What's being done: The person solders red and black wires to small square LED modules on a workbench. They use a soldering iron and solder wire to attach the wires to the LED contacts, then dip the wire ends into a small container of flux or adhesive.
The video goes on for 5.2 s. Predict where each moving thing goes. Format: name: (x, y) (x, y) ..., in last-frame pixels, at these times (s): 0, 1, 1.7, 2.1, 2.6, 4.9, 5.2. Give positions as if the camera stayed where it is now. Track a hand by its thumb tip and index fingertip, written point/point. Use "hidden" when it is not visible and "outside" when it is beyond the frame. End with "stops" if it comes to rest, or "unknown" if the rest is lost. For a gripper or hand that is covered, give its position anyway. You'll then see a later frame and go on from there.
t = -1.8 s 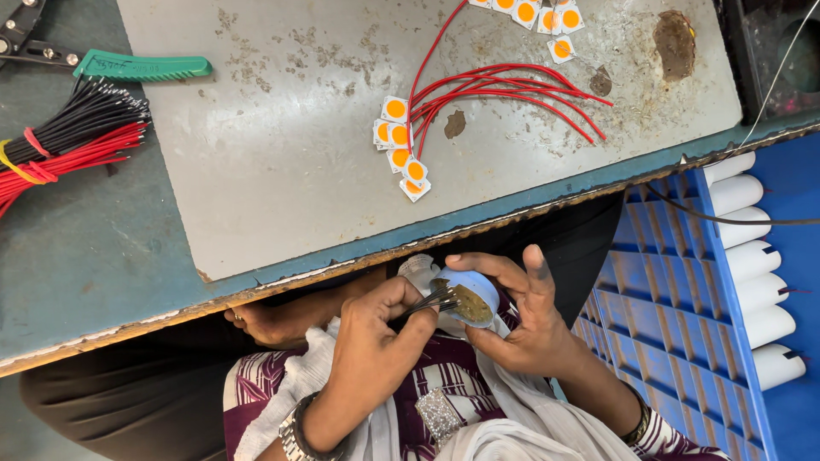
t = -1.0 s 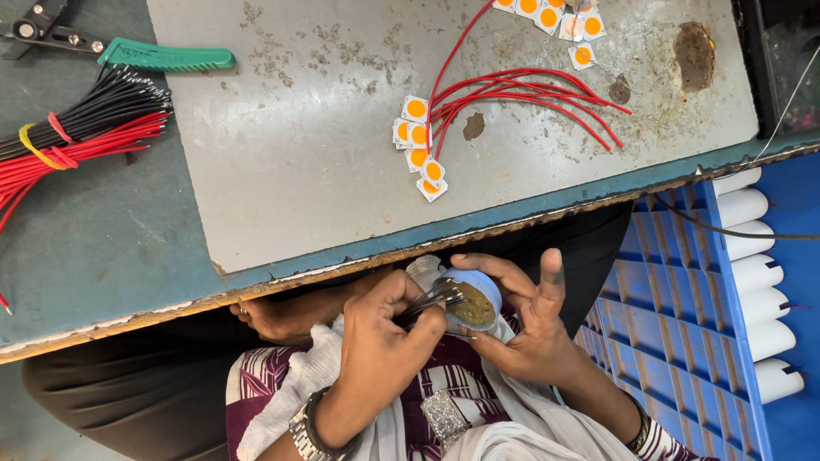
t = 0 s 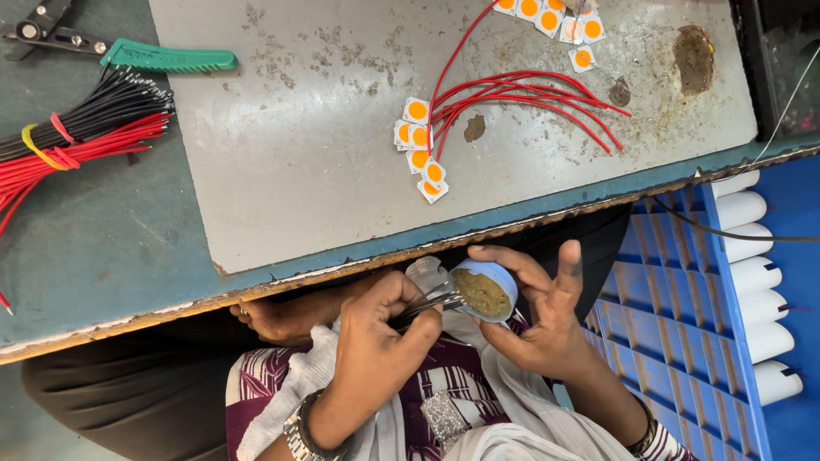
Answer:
small blue flux cup: (483, 291) (499, 283) (485, 294) (470, 306) (470, 305) (695, 40) (695, 40)
small bunch of black wires: (418, 307) (397, 307) (405, 308) (402, 308) (405, 307) (267, 183) (308, 189)
left hand: (430, 310)/(416, 317) (418, 304)/(403, 312) (419, 313)/(406, 322) (416, 318)/(396, 328) (419, 317)/(399, 328) (341, 210)/(335, 184) (383, 226)/(367, 202)
right hand: (481, 316)/(574, 244) (489, 317)/(602, 211) (478, 324)/(586, 238) (467, 335)/(565, 251) (466, 335)/(560, 251) unknown

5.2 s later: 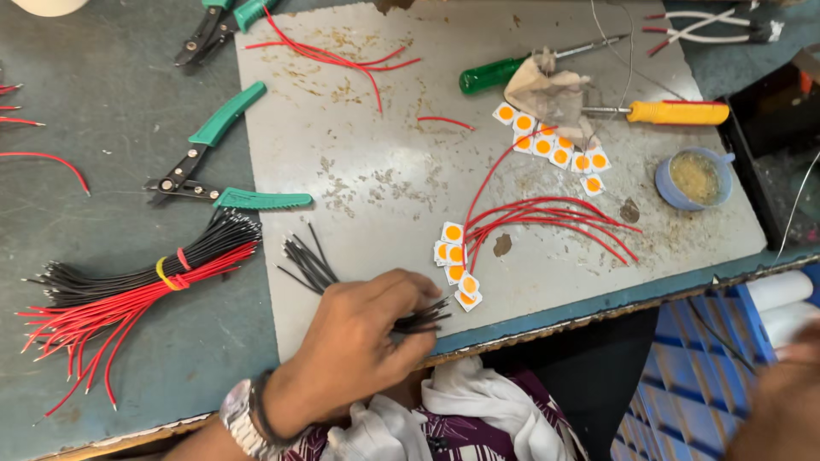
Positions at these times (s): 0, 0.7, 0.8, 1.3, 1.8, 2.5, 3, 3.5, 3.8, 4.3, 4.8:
small bunch of black wires: (359, 301) (301, 343) (301, 343) (318, 312) (322, 316) (329, 314) (326, 314) (327, 314) (328, 313) (309, 321) (294, 320)
blue-handled soldering iron: hidden (464, 283) (461, 282) (485, 286) (629, 331) (577, 324) (574, 330) (569, 320) (631, 302) outside outside
square LED module with red wire: (469, 284) (469, 284) (469, 284) (411, 302) (412, 298) (417, 294) (414, 296) (413, 296) (413, 297) (403, 307) (392, 307)
left hand: (422, 334)/(409, 312) (377, 353)/(368, 336) (379, 354)/(370, 331) (377, 338)/(391, 302) (379, 334)/(396, 298) (383, 333)/(402, 291) (383, 332)/(400, 295) (383, 333)/(400, 294) (382, 333)/(400, 296) (373, 338)/(370, 317) (353, 330)/(364, 309)
right hand: (811, 360)/(810, 333) (433, 309)/(436, 285) (430, 308)/(434, 285) (471, 312)/(468, 284) (635, 325)/(629, 309) (528, 318)/(543, 306) (532, 322)/(548, 303) (517, 316)/(533, 304) (622, 290)/(622, 282) outside outside

